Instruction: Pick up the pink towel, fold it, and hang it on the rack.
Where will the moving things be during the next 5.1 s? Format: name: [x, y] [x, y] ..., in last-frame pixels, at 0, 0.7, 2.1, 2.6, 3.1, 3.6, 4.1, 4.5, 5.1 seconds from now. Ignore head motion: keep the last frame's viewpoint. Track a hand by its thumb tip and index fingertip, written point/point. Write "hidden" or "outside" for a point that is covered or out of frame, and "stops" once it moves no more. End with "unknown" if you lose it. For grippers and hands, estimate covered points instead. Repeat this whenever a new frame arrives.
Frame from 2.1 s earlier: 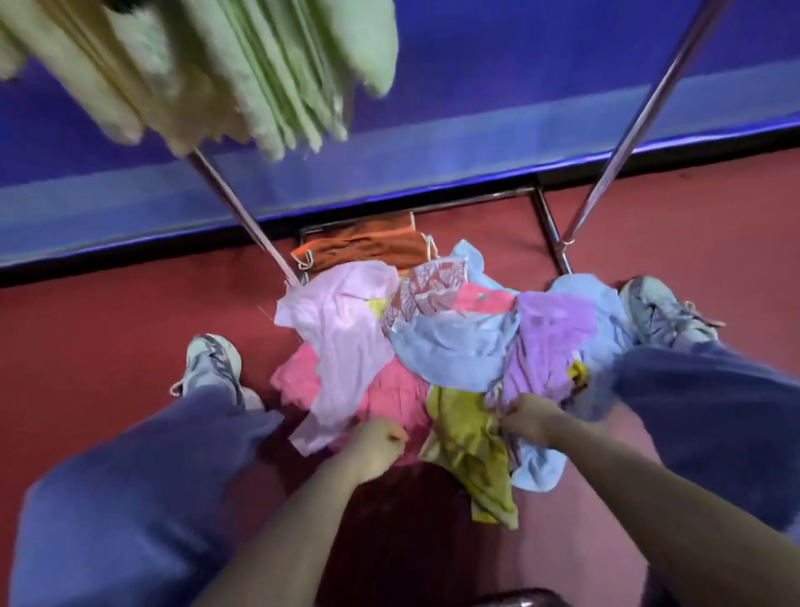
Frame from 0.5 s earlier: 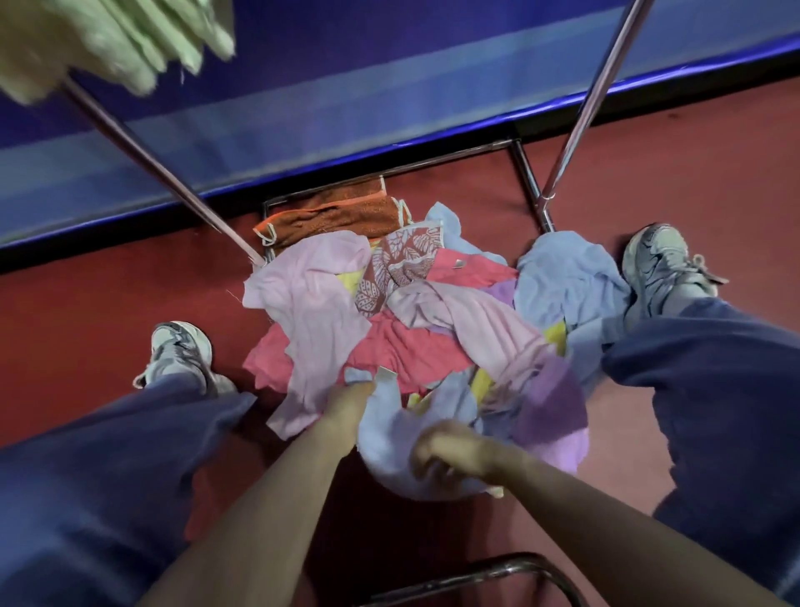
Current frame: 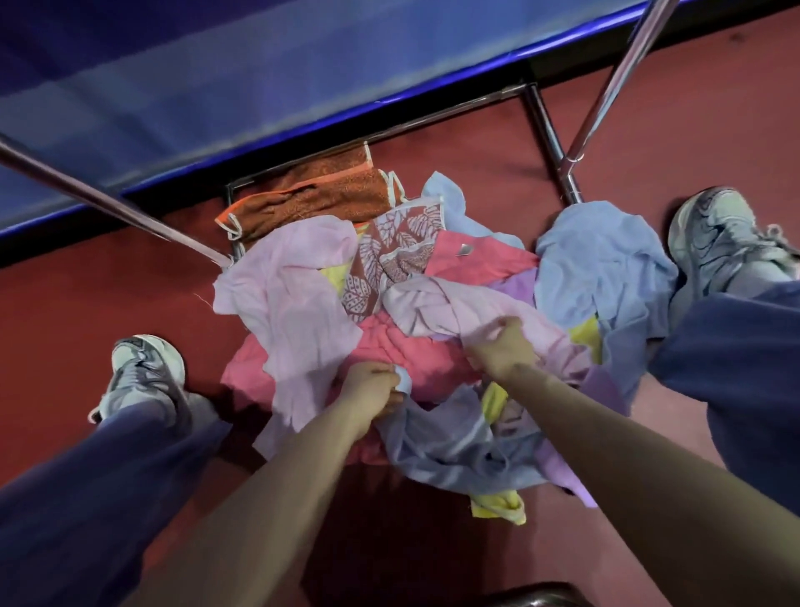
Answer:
pale pink towel: [481, 323] [410, 461] hidden outside hidden outside outside outside outside
left hand: [394, 380]/[402, 376] [364, 370]/[364, 375] unknown
right hand: [467, 334]/[493, 326] [315, 513]/[324, 512] unknown

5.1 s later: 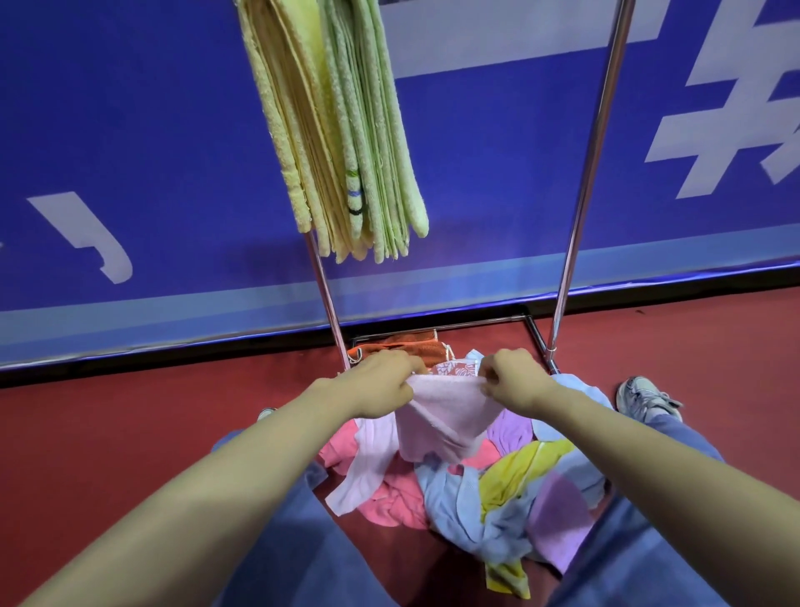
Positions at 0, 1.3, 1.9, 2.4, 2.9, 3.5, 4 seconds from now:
pale pink towel: [444, 415] [448, 275] [443, 343] [440, 375] [433, 385] [421, 391] [435, 326]
left hand: [400, 387]/[419, 381] [371, 153]/[369, 153] [378, 230]/[455, 192] [392, 265]/[425, 257] [402, 282]/[418, 281] [406, 285]/[425, 284] [401, 147]/[412, 153]
right hand: [490, 383]/[494, 386] [502, 152]/[522, 160] [501, 178]/[516, 194] [447, 256]/[454, 262] [434, 286]/[442, 285] [438, 300]/[433, 275] [426, 310]/[422, 298]

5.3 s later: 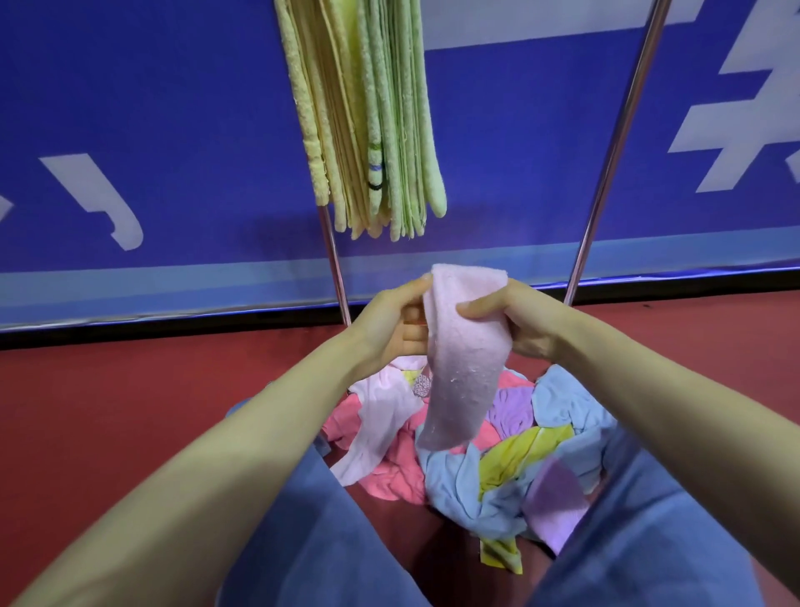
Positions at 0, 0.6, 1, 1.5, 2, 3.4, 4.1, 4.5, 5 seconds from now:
pale pink towel: [465, 350] [456, 378] [461, 359] [475, 314] [485, 317] [435, 173] [430, 158] [437, 147] [439, 154]
left hand: [431, 278]/[449, 307] [444, 292]/[457, 298] [438, 291]/[459, 294] [472, 236]/[486, 243] [489, 281]/[465, 283] outside [441, 106]/[432, 114] [419, 160]/[418, 172] [445, 296]/[454, 297]
right hand: [458, 315]/[439, 298] [461, 308]/[471, 295] [462, 291]/[475, 299] [486, 294]/[497, 279] [498, 228]/[494, 222] outside [460, 103]/[465, 104] [491, 136]/[499, 139] [464, 273]/[454, 280]

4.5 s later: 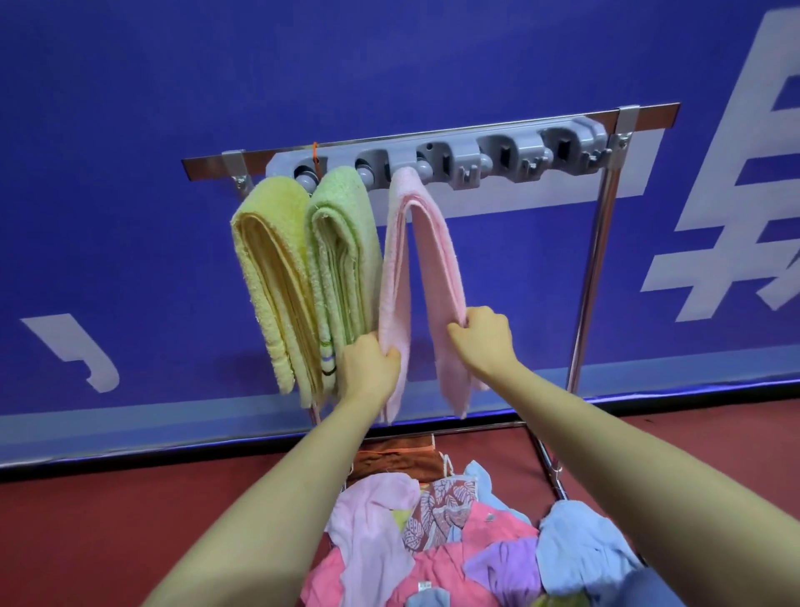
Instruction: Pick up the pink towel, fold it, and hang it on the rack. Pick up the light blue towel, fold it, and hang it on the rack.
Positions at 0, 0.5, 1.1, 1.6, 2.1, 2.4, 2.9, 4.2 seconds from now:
light blue towel: [429, 598] [429, 598] [429, 598] [453, 543] [457, 558] [456, 595] outside [408, 598]
left hand: [389, 350]/[389, 360] [424, 485]/[435, 479] outside outside outside outside [432, 577]/[441, 569] [334, 413]/[334, 440]
right hand: [459, 329]/[466, 340] [443, 461]/[434, 463] outside outside/[432, 604] outside outside outside [476, 544]/[498, 547]

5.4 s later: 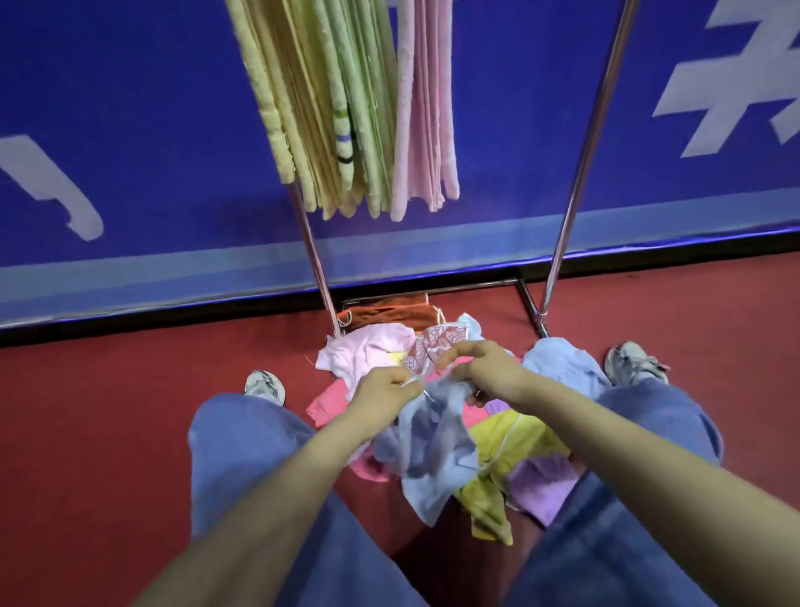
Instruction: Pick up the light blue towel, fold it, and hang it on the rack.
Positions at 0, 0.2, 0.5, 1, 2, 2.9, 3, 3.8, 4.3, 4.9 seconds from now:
light blue towel: [431, 444] [430, 458] [427, 464] [426, 457] [428, 459] [437, 459] [434, 463] [427, 463] [427, 465] [433, 460]
left hand: [423, 384]/[402, 401] [428, 418]/[413, 428] [421, 435]/[425, 433] [420, 458]/[431, 456] [399, 447]/[409, 443] [423, 464]/[435, 430] [421, 461]/[431, 421] [430, 475]/[425, 457] [427, 466]/[433, 447] [416, 425]/[417, 420]
right hand: [461, 379]/[445, 374] [463, 415]/[442, 415] [449, 438]/[440, 437] [445, 458]/[450, 458] [481, 437]/[484, 451] [474, 437]/[471, 435] [461, 445]/[459, 442] [446, 466]/[443, 460] [440, 470]/[447, 456] [461, 432]/[462, 423]

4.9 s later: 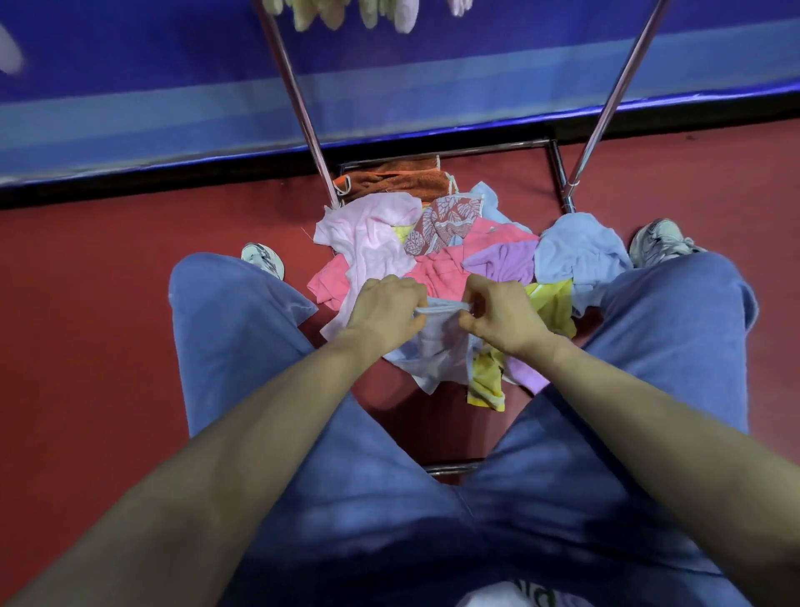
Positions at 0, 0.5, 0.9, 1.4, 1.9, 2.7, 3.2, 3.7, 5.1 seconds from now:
light blue towel: [435, 344] [476, 53] [490, 76] [451, 145] [463, 140] [463, 130] [474, 112] [466, 109] [487, 171]
left hand: [419, 309]/[420, 304] outside outside outside [428, 199]/[460, 162] [431, 164]/[422, 156] [468, 155]/[451, 151] [444, 136]/[432, 137] [432, 61]/[447, 83]
right hand: [467, 318]/[470, 308] outside outside outside outside outside outside outside [520, 75]/[523, 38]

